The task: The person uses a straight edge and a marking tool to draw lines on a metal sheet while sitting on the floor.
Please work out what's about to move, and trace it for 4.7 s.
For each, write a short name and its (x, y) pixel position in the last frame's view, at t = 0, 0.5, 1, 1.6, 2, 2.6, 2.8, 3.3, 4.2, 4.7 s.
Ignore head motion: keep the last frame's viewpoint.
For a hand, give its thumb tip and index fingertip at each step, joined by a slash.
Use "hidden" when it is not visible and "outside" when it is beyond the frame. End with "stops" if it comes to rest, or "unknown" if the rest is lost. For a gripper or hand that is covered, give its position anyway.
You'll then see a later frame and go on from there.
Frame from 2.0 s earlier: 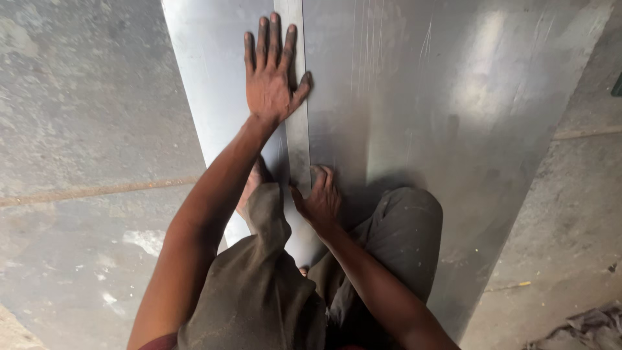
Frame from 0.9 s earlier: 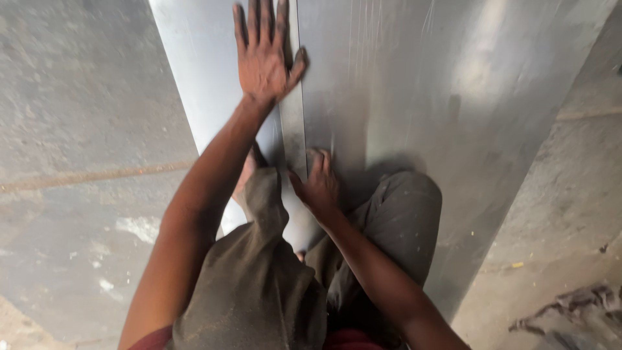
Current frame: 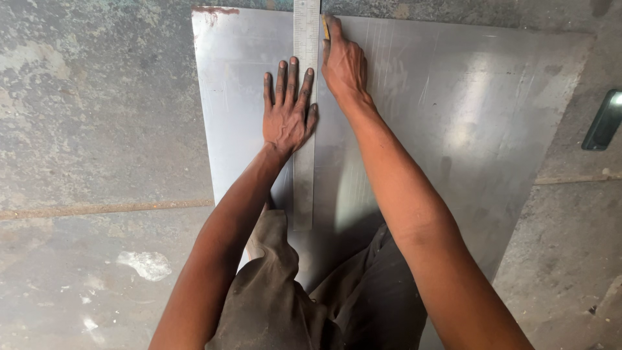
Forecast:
small yellow marking tool: (326, 28) (313, 129) (302, 210) (303, 212) (303, 212) (304, 211) (305, 211) (303, 212) (318, 31) (318, 211)
left hand: (314, 108)/(309, 68) (311, 102)/(308, 65) (307, 107)/(288, 66) (311, 115)/(296, 67) (311, 114)/(303, 69) (313, 112)/(302, 71) (313, 112)/(301, 68) (312, 114)/(303, 70) (304, 104)/(300, 65) (313, 113)/(301, 71)
right hand: (326, 42)/(331, 16) (319, 201)/(320, 181) (281, 222)/(307, 201) (282, 223)/(308, 200) (281, 222)/(308, 200) (283, 224)/(310, 200) (283, 223)/(309, 201) (281, 223)/(309, 200) (317, 45)/(320, 23) (318, 221)/(320, 210)

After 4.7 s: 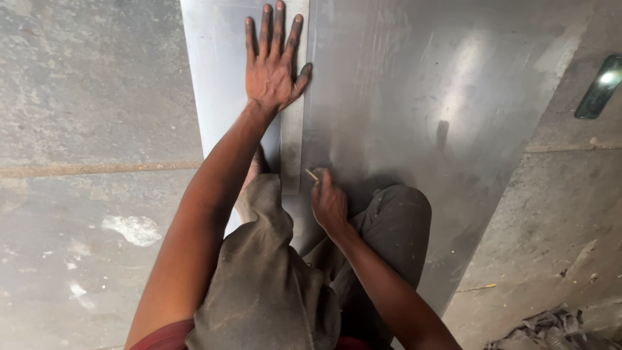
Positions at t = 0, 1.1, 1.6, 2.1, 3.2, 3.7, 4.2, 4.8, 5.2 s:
small yellow marking tool: (312, 175) (313, 164) (312, 164) (314, 164) outside (309, 181) hidden hidden hidden
left hand: (310, 66)/(298, 17) (317, 68)/(307, 15) (318, 67)/(310, 15) (318, 66)/(309, 18) (313, 60)/(309, 10) (316, 66)/(303, 18) (303, 68)/(284, 15) (302, 67)/(288, 14) (303, 66)/(291, 14)
right hand: (313, 185)/(314, 174) (286, 186)/(311, 163) (285, 184)/(311, 163) (287, 185)/(311, 163) outside (310, 193)/(311, 174) (273, 186)/(302, 163) stops

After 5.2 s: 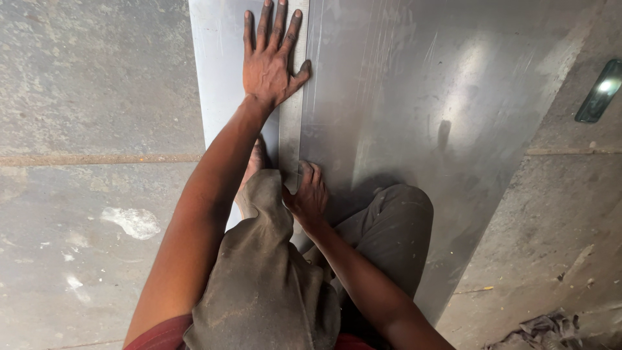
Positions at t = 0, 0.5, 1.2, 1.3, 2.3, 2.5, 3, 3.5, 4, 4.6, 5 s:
steel L-shaped square ruler: (299, 52) (300, 53) (299, 43) (300, 42) (301, 48) (297, 40) (291, 47) (278, 42) (270, 63) (278, 53) (279, 54)
small yellow marking tool: hidden hidden (343, 68) (340, 6) (316, 25) (310, 52) (296, 115) (284, 173) (278, 180) (281, 174) (279, 172)
left hand: (309, 63)/(299, 11) (310, 63)/(297, 13) (301, 55)/(297, 9) (301, 54)/(298, 8) (305, 61)/(301, 13) (301, 47)/(297, 6) (300, 56)/(283, 7) (285, 52)/outside (286, 78)/(258, 15) (288, 66)/(278, 7) (290, 63)/(276, 12)
right hand: (279, 183)/(303, 162) (277, 182)/(304, 161) (343, 78)/(350, 69) (338, 27)/(348, 10) (318, 41)/(324, 10) (305, 185)/(303, 163) (272, 181)/(290, 162) (266, 180)/(289, 159) (253, 191)/(281, 166) (257, 183)/(286, 161) (257, 179)/(286, 159)

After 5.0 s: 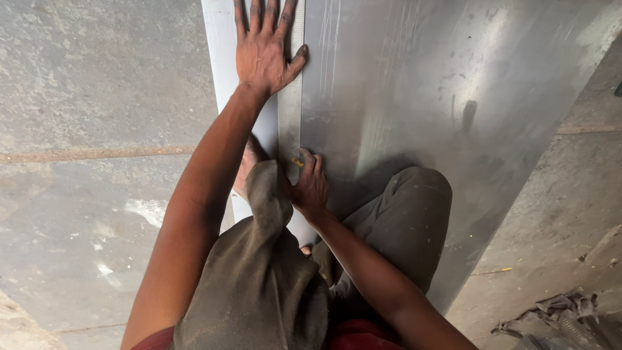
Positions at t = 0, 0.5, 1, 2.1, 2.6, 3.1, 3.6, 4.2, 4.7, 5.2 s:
steel L-shaped square ruler: (295, 39) (296, 37) (296, 36) (294, 30) (282, 32) (272, 61) (263, 42) (210, 40) stops
small yellow marking tool: (297, 163) (299, 164) (306, 158) hidden (348, 162) (311, 161) (271, 160) hidden hidden hidden
left hand: (308, 49)/outside (308, 49)/outside (306, 47)/outside (301, 39)/outside (295, 49)/outside (115, 247)/(88, 235) (138, 150)/(113, 121) (221, 58)/outside (229, 52)/outside (227, 50)/outside
right hand: (276, 171)/(304, 149) (277, 172)/(306, 149) (289, 162)/(309, 143) outside (345, 180)/(350, 165) (259, 185)/(288, 159) (241, 179)/(274, 159) (220, 181)/(242, 157) stops

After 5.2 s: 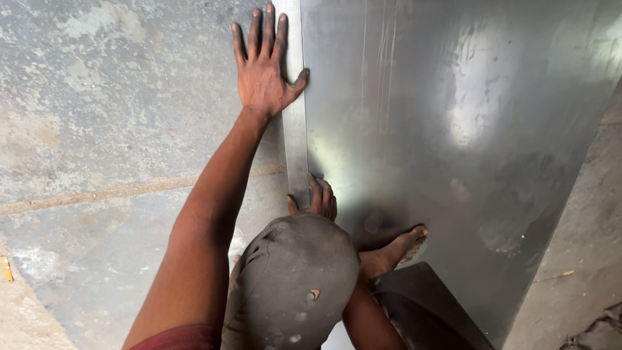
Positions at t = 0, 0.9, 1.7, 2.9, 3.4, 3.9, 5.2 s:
steel L-shaped square ruler: (294, 63) (291, 63) (293, 66) (294, 60) (293, 53) (293, 53) (276, 68)
small yellow marking tool: hidden hidden hidden (318, 183) outside hidden (290, 200)
left hand: (307, 70)/(282, 13) (304, 73)/(278, 16) (304, 71)/(282, 22) (297, 64)/(285, 22) (298, 65)/(283, 21) (296, 59)/(284, 16) (286, 77)/(261, 26)
right hand: (288, 198)/(310, 174) (288, 200)/(308, 174) (288, 197)/(309, 173) (299, 190)/(313, 171) (321, 3)/outside (314, 158)/(313, 137) (273, 205)/(296, 181)

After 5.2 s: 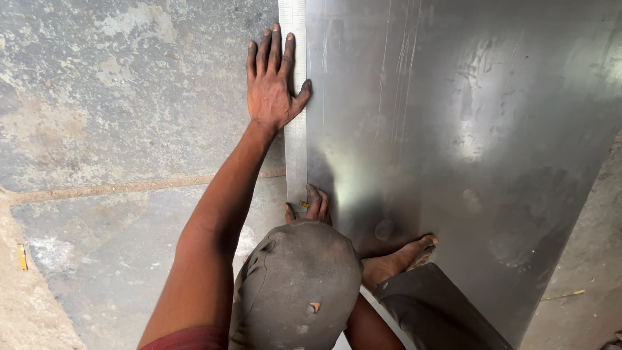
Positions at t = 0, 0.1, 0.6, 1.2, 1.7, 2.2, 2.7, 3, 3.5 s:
steel L-shaped square ruler: (298, 75) (298, 76) (291, 74) (293, 58) (296, 66) (296, 76) (296, 73) (298, 74) (298, 64)
small yellow marking tool: (304, 204) (303, 206) (304, 204) (304, 206) (305, 207) (305, 208) (305, 206) (306, 207) (339, 151)
left hand: (308, 84)/(288, 34) (308, 85)/(289, 37) (302, 84)/(279, 35) (304, 64)/(270, 18) (295, 21)/outside (307, 80)/(287, 36) (307, 79)/(287, 32) (308, 83)/(295, 34) (300, 76)/(291, 33)
right hand: (287, 208)/(311, 186) (287, 211)/(310, 188) (287, 208)/(311, 186) (289, 208)/(312, 185) (288, 210)/(311, 187) (287, 211)/(308, 187) (288, 210)/(309, 187) (288, 210)/(311, 188) (341, 158)/(345, 150)

